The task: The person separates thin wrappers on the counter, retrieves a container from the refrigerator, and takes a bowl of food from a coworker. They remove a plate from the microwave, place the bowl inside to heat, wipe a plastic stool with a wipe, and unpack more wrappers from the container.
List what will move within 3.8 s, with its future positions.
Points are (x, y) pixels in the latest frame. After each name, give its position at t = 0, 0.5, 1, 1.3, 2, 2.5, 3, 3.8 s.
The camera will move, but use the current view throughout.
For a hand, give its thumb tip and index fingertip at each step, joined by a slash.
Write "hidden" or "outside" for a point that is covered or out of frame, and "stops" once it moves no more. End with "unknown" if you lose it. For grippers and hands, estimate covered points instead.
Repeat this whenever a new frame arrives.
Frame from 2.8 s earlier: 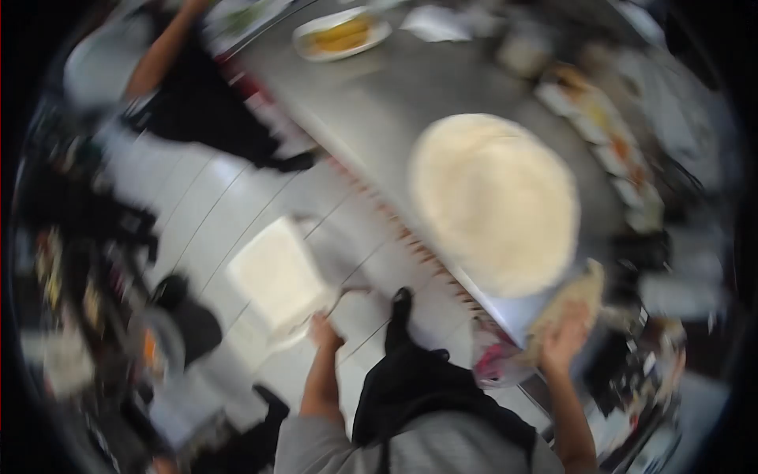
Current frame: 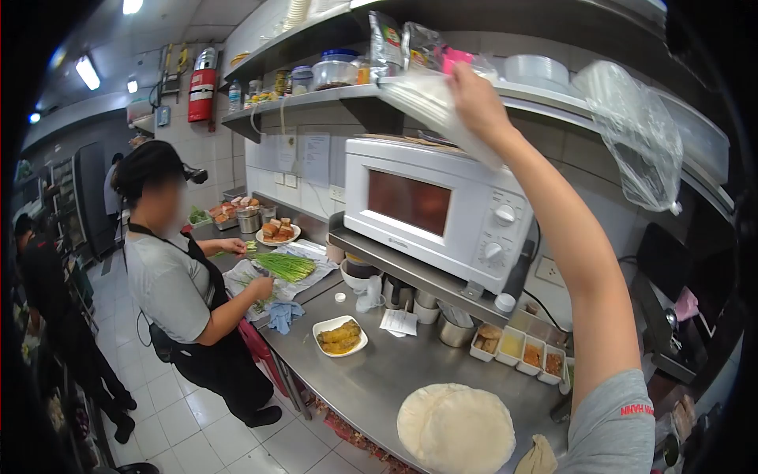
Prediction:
plastic pack of paper towels: hidden (431, 429) (571, 436) (601, 444) (582, 441) (522, 181) (474, 113) hidden
white paper towel: hidden hidden hidden hidden (668, 378) (673, 403) (673, 441) (566, 451)

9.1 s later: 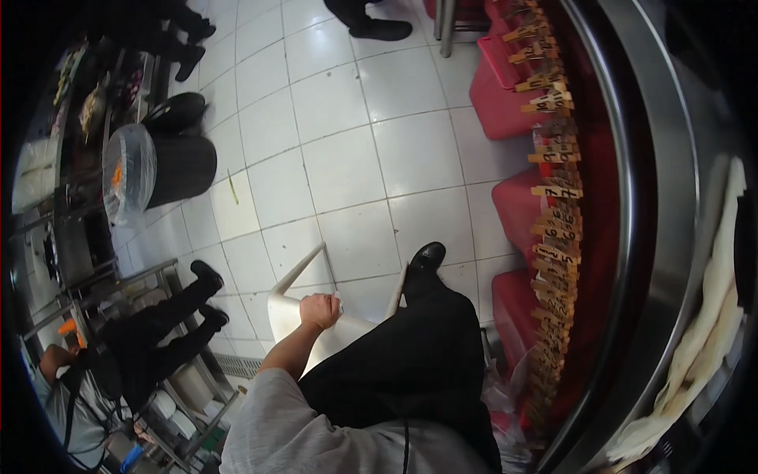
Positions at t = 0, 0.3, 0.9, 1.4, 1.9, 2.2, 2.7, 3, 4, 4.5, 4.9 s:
white paper towel: hidden hidden (372, 207) (379, 238) (373, 217) (374, 229) (369, 224) (365, 220) (514, 447) hidden hidden

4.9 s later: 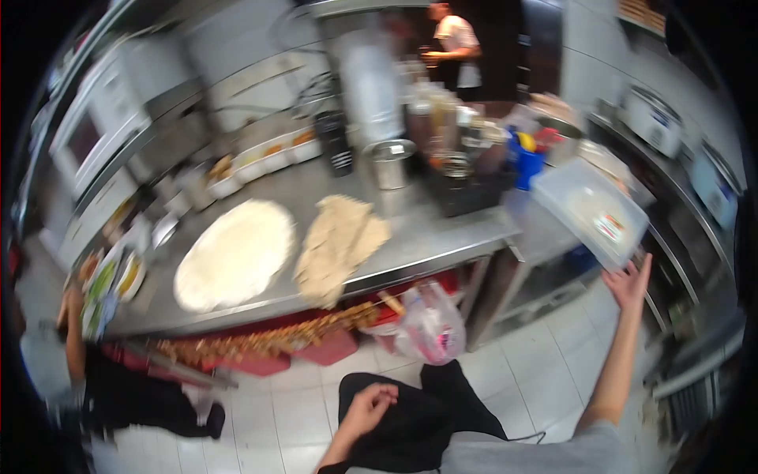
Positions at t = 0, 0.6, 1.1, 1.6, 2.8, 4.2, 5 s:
stack of round wrappers: (236, 255) (238, 252) (237, 253) (187, 287) (168, 292) stops
clear plastic wrapper container: (590, 213) (662, 261) (502, 196) (303, 263) (273, 257) (295, 248) (304, 245)
translucent container lid with label: (591, 209) (666, 257) (507, 186) (299, 257) (266, 249) (288, 320) (288, 320)
left hand: (388, 398)/(395, 392) (192, 263)/(166, 287) (192, 264)/(194, 259) (152, 302)/(140, 311) (342, 293)/(340, 277) (189, 353)/(177, 339) (244, 301)/(243, 280)
right hand: (648, 253)/(624, 255) (698, 333)/(695, 322) (642, 269)/(625, 248) (399, 241)/(381, 240) (365, 262)/(348, 245) (389, 245)/(384, 226) (308, 230)/(312, 227)

